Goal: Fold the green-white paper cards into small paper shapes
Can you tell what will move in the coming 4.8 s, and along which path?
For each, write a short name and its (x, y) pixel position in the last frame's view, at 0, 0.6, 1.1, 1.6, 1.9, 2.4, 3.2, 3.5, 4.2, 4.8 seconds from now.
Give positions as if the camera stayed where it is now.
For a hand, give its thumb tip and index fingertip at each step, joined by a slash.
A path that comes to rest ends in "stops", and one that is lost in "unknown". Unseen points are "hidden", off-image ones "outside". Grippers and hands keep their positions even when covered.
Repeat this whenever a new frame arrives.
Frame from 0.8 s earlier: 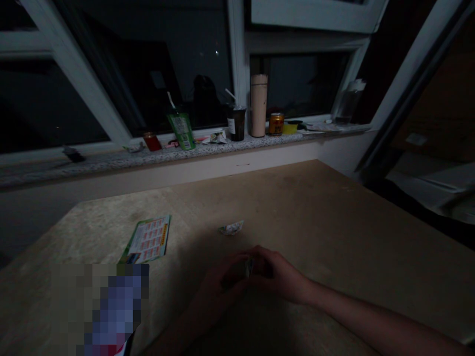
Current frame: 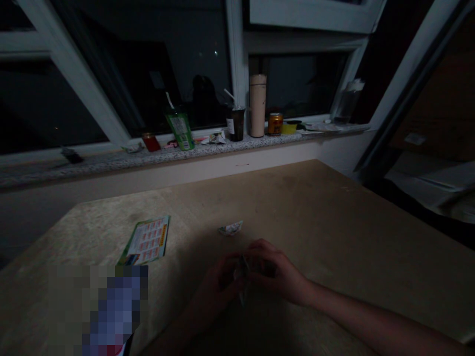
folded green-white paper card: (244, 275) (239, 276) (248, 277) (245, 274) (243, 271) (242, 269) (245, 272) (251, 278) (254, 285) (253, 288)
left hand: (245, 278)/(245, 256) (230, 267)/(238, 250) (245, 272)/(254, 271) (237, 278)/(248, 263) (247, 283)/(251, 266) (249, 292)/(248, 266) (253, 290)/(251, 302) (252, 297)/(249, 306) (254, 301)/(248, 313) (253, 300)/(248, 307)
right hand: (248, 277)/(240, 258) (250, 280)/(235, 265) (255, 275)/(239, 261) (256, 278)/(239, 268) (256, 280)/(238, 273) (257, 269)/(248, 251) (249, 283)/(249, 295) (250, 269)/(254, 282) (247, 268)/(259, 286) (247, 275)/(261, 291)

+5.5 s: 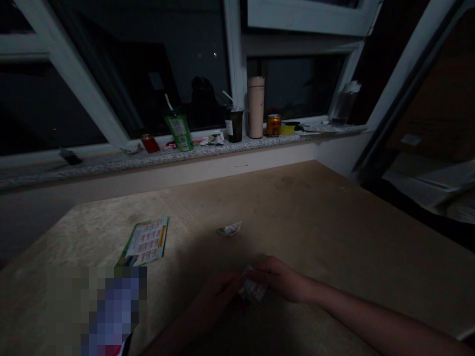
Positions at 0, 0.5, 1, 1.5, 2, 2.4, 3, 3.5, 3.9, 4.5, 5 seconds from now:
folded green-white paper card: (252, 286) (256, 290) (250, 283) (248, 277) (244, 277) (248, 276) (241, 270) (250, 247) (241, 266) (245, 267) (248, 266)
left hand: (245, 274)/(249, 294) (252, 285)/(248, 307) (255, 296)/(249, 308) (253, 287)/(247, 305) (251, 281)/(246, 307) (240, 271)/(249, 304) (250, 284)/(249, 304) (249, 288)/(250, 305) (249, 286)/(248, 308) (249, 284)/(251, 305) (240, 268)/(235, 261)
right hand: (248, 274)/(258, 294) (245, 270)/(262, 283) (246, 265)/(257, 281) (246, 268)/(254, 282) (245, 275)/(250, 291) (248, 270)/(259, 287) (250, 268)/(262, 289) (258, 245)/(267, 269) (250, 262)/(260, 286) (247, 270)/(248, 276) (250, 284)/(253, 257)

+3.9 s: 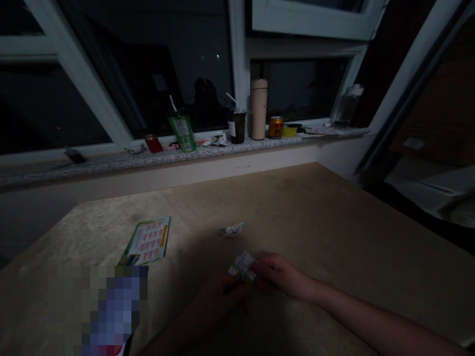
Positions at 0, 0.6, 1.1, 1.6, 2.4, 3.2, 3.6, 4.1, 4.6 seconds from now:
folded green-white paper card: (243, 267) (247, 268) (250, 267) (249, 269) (247, 276) stops
left hand: (250, 287)/(249, 309) (250, 285)/(252, 307) (241, 269)/(236, 262) (247, 290)/(247, 272) (244, 284)/(244, 279) (244, 284)/(244, 269) (247, 287)/(237, 284) (243, 282)/(238, 281) (238, 274)/(236, 273)
right hand: (252, 263)/(261, 287) (249, 271)/(249, 277) (251, 285)/(254, 258) (252, 297)/(253, 276) (251, 284)/(258, 279) (249, 284)/(241, 268) (251, 289)/(241, 284) (250, 278)/(246, 284) (251, 271)/(242, 258)

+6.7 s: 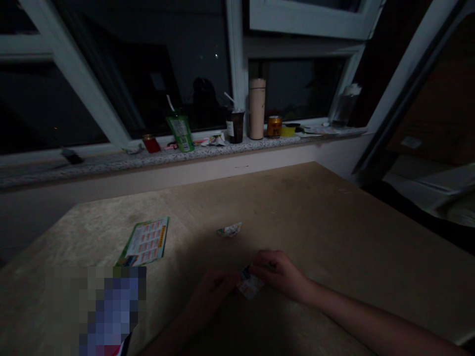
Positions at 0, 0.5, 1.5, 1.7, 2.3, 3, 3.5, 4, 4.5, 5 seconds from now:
left hand: (236, 274)/(239, 286) (240, 275)/(244, 292) (243, 281)/(246, 294) (244, 280)/(245, 297) (246, 284)/(245, 304) (247, 286)/(248, 298) (253, 289)/(250, 301) (250, 284)/(243, 301) (249, 276)/(246, 291) (244, 270)/(243, 281)
right hand: (249, 268)/(255, 277) (248, 268)/(253, 279) (250, 272)/(250, 277) (249, 272)/(250, 279) (248, 272)/(252, 282) (246, 277)/(252, 287) (245, 277)/(250, 287) (244, 276)/(253, 283) (244, 278)/(254, 291) (247, 274)/(258, 287)

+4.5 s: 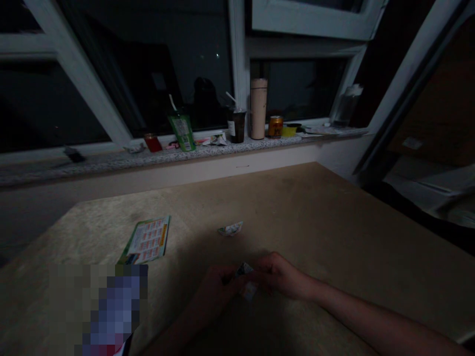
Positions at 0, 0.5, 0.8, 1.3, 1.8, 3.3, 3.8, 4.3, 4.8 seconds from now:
folded green-white paper card: (247, 280) (244, 274) (245, 272) (248, 266) (251, 267) (250, 262) (249, 259) (258, 257) (249, 263)
left hand: (251, 275)/(247, 290) (245, 269)/(244, 280) (243, 266)/(244, 279) (240, 263)/(243, 280) (241, 265)/(245, 278) (237, 262)/(241, 265) (234, 258)/(241, 260) (238, 262)/(242, 268) (248, 279)/(248, 265)
right hand: (245, 276)/(255, 290) (249, 272)/(259, 286) (251, 263)/(257, 282) (254, 258)/(257, 274) (251, 265)/(253, 283) (251, 256)/(252, 272) (251, 255)/(253, 271) (256, 262)/(269, 269) (254, 269)/(259, 277)

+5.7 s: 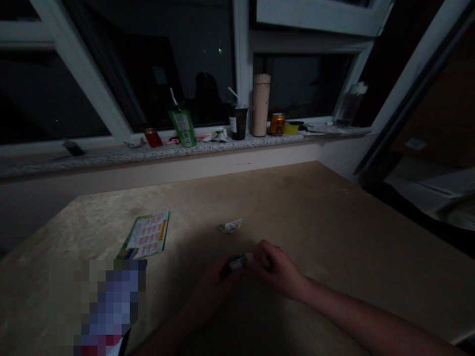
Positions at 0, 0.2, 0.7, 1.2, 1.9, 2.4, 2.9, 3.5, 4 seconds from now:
left hand: (241, 268)/(244, 264) (243, 271)/(247, 268) (240, 261)/(245, 262) (237, 255)/(242, 260) (237, 258)/(242, 265) (248, 280)/(249, 260) (246, 268)/(250, 270) (244, 265)/(249, 276) (244, 265)/(246, 287)
right hand: (250, 265)/(263, 266) (247, 265)/(253, 256) (250, 256)/(243, 253) (252, 274)/(239, 269) (246, 283)/(242, 275) (245, 270)/(247, 268) (244, 269)/(250, 270) (246, 264)/(255, 281) (248, 259)/(254, 273)

